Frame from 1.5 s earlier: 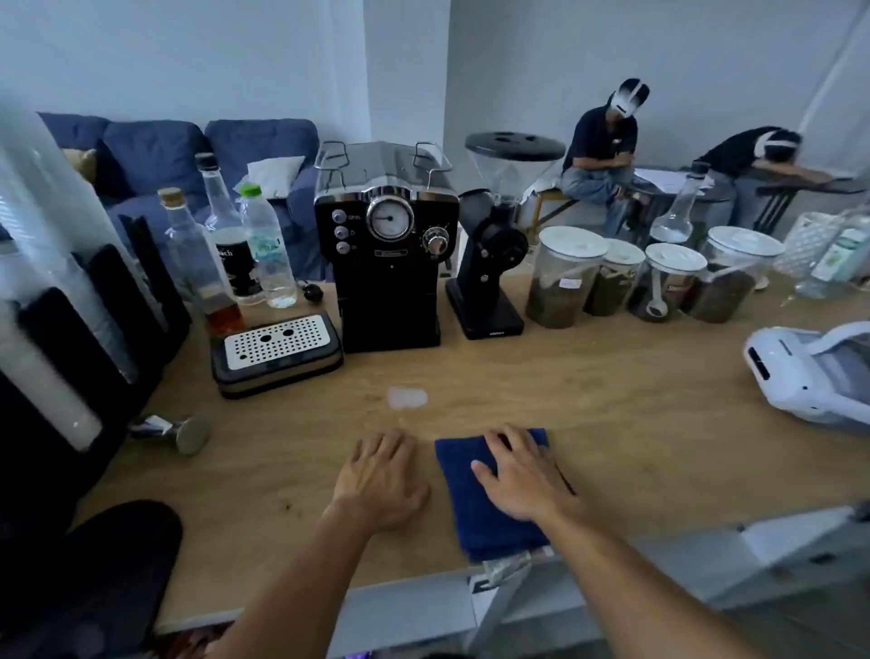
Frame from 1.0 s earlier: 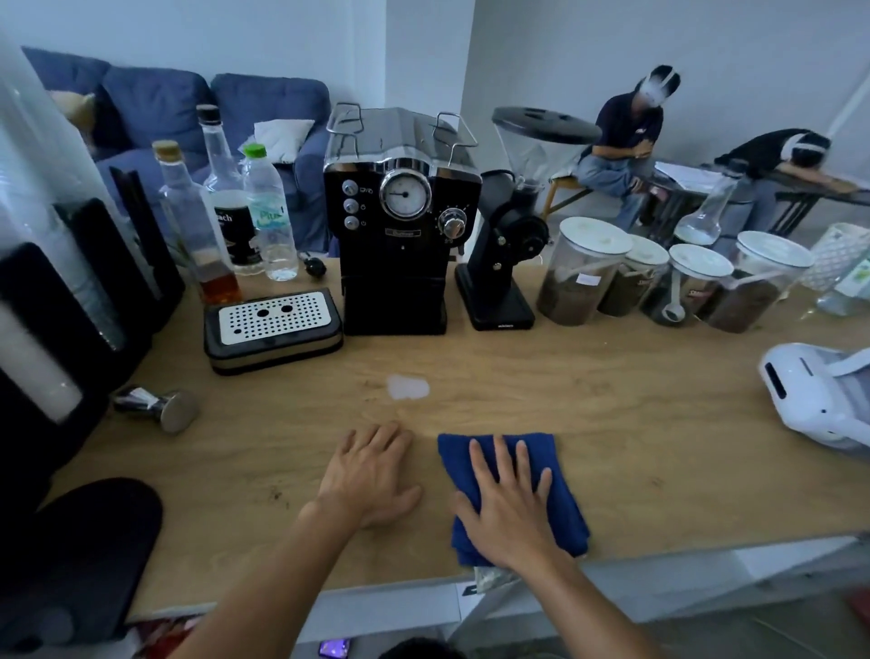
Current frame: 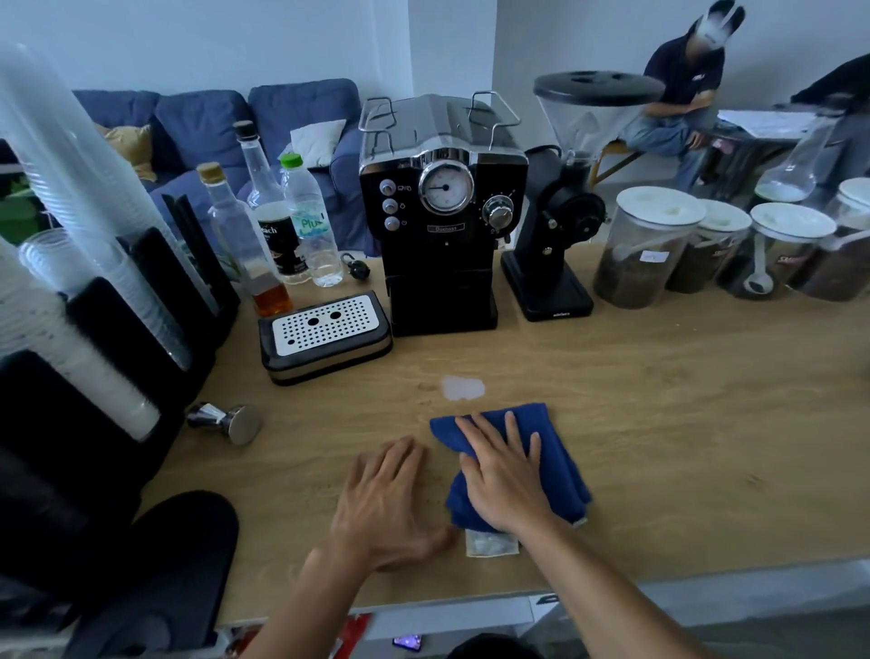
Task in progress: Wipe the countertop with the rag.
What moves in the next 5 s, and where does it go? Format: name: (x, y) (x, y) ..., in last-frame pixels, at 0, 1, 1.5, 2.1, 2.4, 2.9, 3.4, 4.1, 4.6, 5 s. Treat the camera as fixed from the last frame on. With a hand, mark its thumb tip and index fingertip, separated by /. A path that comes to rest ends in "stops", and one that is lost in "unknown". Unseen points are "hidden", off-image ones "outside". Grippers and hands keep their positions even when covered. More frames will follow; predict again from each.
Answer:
blue rag with white tags: (513, 467) (506, 503) (478, 499) (454, 493) (446, 485) (426, 494) (386, 487) (344, 501) (413, 511) (431, 515)
left hand: (459, 520)/(421, 433) (397, 548)/(350, 451) (368, 555)/(310, 451) (354, 556)/(298, 456) (338, 562)/(284, 467) (324, 566)/(271, 471) (301, 581)/(242, 480) (297, 605)/(226, 485) (355, 604)/(295, 473) (375, 598)/(312, 473)
right hand: (466, 448)/(463, 411) (457, 488)/(450, 450) (433, 501)/(418, 455) (405, 497)/(394, 454) (392, 469)/(389, 436) (364, 478)/(363, 449) (333, 481)/(326, 452) (295, 518)/(268, 496) (370, 533)/(340, 493) (382, 536)/(363, 484)

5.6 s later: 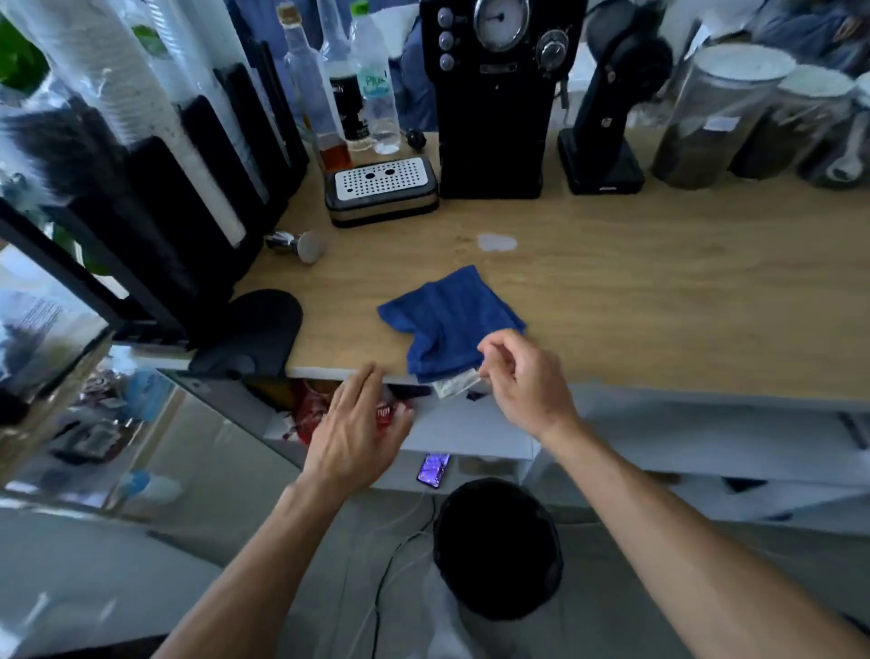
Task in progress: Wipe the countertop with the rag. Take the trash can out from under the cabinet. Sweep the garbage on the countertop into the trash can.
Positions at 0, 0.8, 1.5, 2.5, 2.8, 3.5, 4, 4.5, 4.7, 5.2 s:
blue rag with white tags: (453, 322) (453, 322) (453, 322) (453, 322) (453, 322) (453, 322) (453, 322) (456, 335) (457, 337) (450, 375)
round black trash can with liner: (498, 548) (498, 548) (496, 563) (487, 576) (472, 543) (437, 475) (443, 459) (451, 474) (451, 474) (442, 473)
left hand: (413, 412)/(379, 371) (461, 523)/(448, 527) (443, 550)/(436, 535) (410, 561)/(398, 562) (389, 537)/(391, 525) (347, 430)/(350, 415) (351, 402)/(348, 394) (347, 409)/(349, 400) (352, 408)/(356, 394) (354, 405)/(363, 395)
right hand: (490, 346)/(480, 351) (563, 520)/(568, 536) (547, 571)/(561, 563) (575, 564)/(574, 564) (573, 528)/(568, 526) (541, 446)/(536, 442) (546, 348)/(537, 345) (413, 352)/(417, 293) (411, 341)/(415, 292) (416, 380)/(410, 342)

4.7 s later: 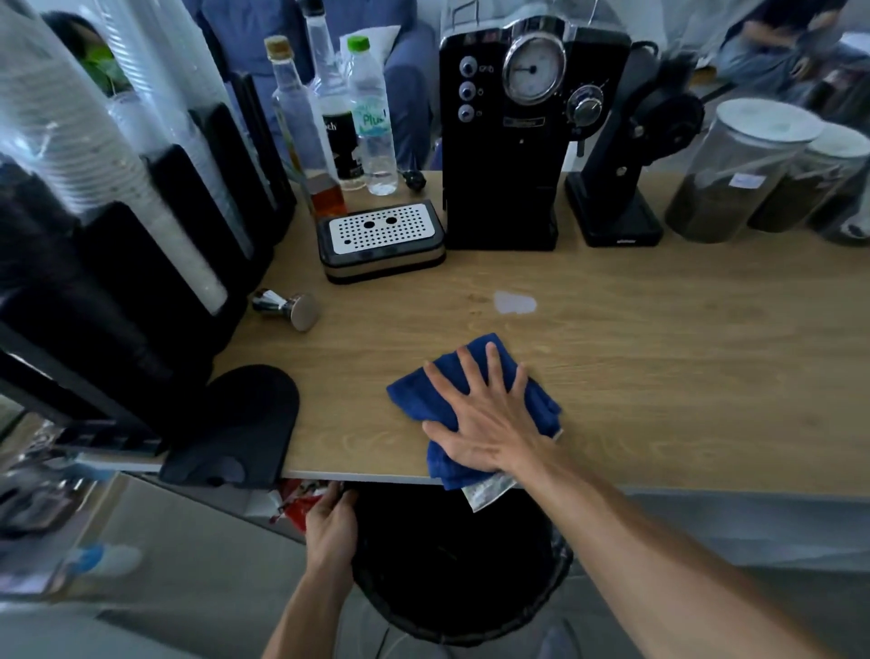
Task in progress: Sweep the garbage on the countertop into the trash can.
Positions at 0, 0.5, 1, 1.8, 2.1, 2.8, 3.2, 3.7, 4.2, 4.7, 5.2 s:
blue rag with white tags: (474, 408) (471, 459) (572, 437) (498, 446) (509, 410) (470, 500) (440, 408) (388, 433) (475, 495) (534, 455) (470, 537)
round black trash can with liner: (459, 546) (450, 547) (457, 540) (451, 543) (451, 545) (447, 544) (441, 554) (442, 555) (439, 547) stops
left hand: (354, 493)/(357, 474) (356, 489)/(366, 477) (357, 484)/(365, 474) (355, 487)/(359, 473) (349, 491)/(347, 474) (343, 491)/(345, 478) (340, 493)/(337, 475) (334, 497)/(332, 477) (335, 493)/(326, 474) (349, 486)/(345, 472) (354, 488)/(352, 470)
right hand: (426, 421)/(426, 360) (438, 477)/(425, 424) (583, 417)/(573, 380) (518, 439)/(489, 406) (485, 384)/(484, 352) (440, 500)/(416, 482) (407, 378)/(405, 358) (357, 451)/(325, 409) (469, 492)/(434, 465) (498, 443)/(497, 410) (474, 538)/(442, 508)

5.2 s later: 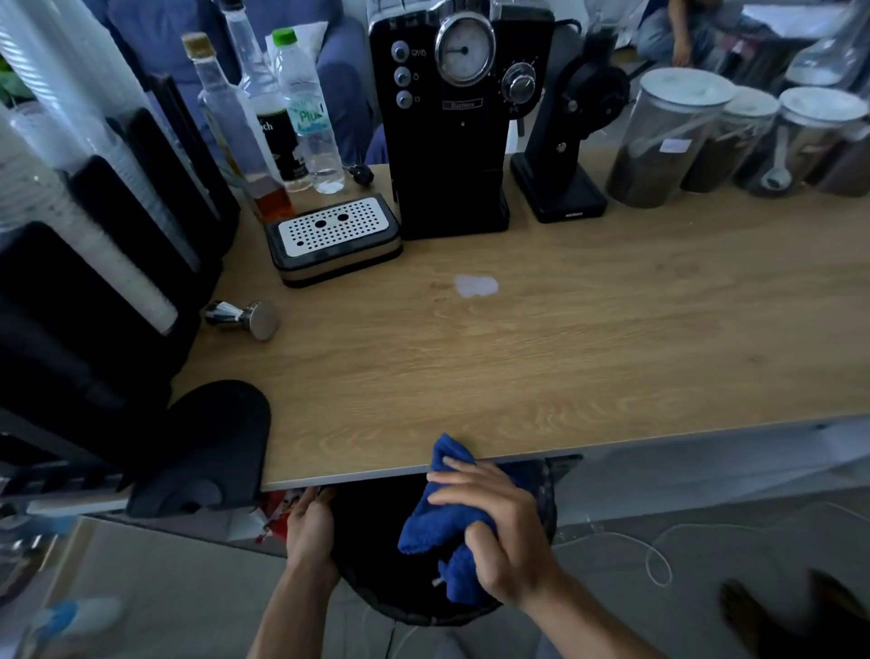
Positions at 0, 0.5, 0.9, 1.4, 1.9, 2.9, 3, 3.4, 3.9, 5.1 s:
blue rag with white tags: (462, 516) (525, 539) (565, 533) (526, 501) (499, 513) (452, 523) (443, 524) (411, 529) (354, 533) (313, 532)
round black trash can with liner: (440, 533) (434, 538) (433, 537) (432, 538) (437, 538) (426, 548) (425, 548) (416, 553) (402, 556) (380, 567)
left hand: (340, 490)/(337, 473) (337, 492)/(334, 472) (341, 487)/(343, 470) (342, 483)/(339, 472) (342, 488)/(338, 473) (317, 512)/(312, 488) (314, 516)/(309, 492) (302, 526)/(299, 496) (279, 537)/(282, 505) (253, 552)/(262, 516)
right hand: (466, 515)/(431, 493) (545, 504)/(529, 483) (605, 495)/(615, 468) (573, 464)/(605, 438) (520, 479)/(548, 443) (457, 496)/(474, 447) (449, 499)/(465, 447) (411, 501)/(414, 448) (351, 514)/(341, 459) (311, 529)/(275, 491)

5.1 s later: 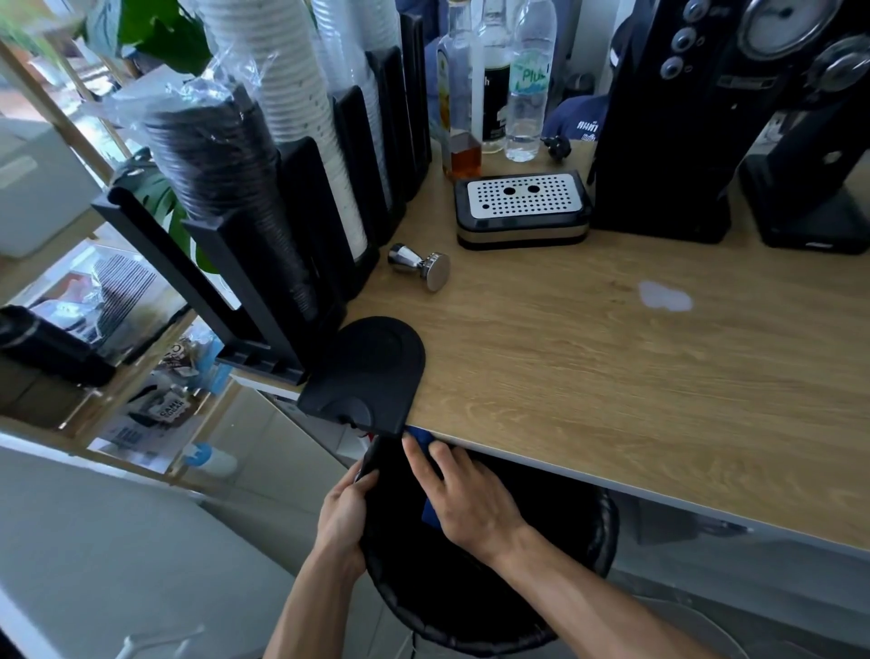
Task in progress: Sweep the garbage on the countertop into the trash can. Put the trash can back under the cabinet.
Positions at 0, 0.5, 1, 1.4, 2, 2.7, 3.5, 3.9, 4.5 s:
blue rag with white tags: (430, 482) (447, 526) (490, 430) (488, 381) (503, 387) stops
round black trash can with liner: (487, 543) (495, 535) (515, 541) (513, 535) (520, 538) outside outside (558, 647) (547, 620)
left hand: (380, 479)/(392, 451) (391, 476)/(401, 452) (417, 471)/(421, 443) (420, 469)/(426, 444) (420, 472)/(419, 444) (431, 627)/(440, 581) (499, 638)/(504, 616) (494, 627)/(505, 600) (490, 595)/(493, 573)
right hand: (437, 482)/(413, 434) (442, 496)/(411, 454) (518, 388)/(498, 339) (532, 356)/(516, 328) (612, 389)/(603, 363) (686, 589)/(686, 539) outside outside/(633, 645) (605, 648)/(616, 614)

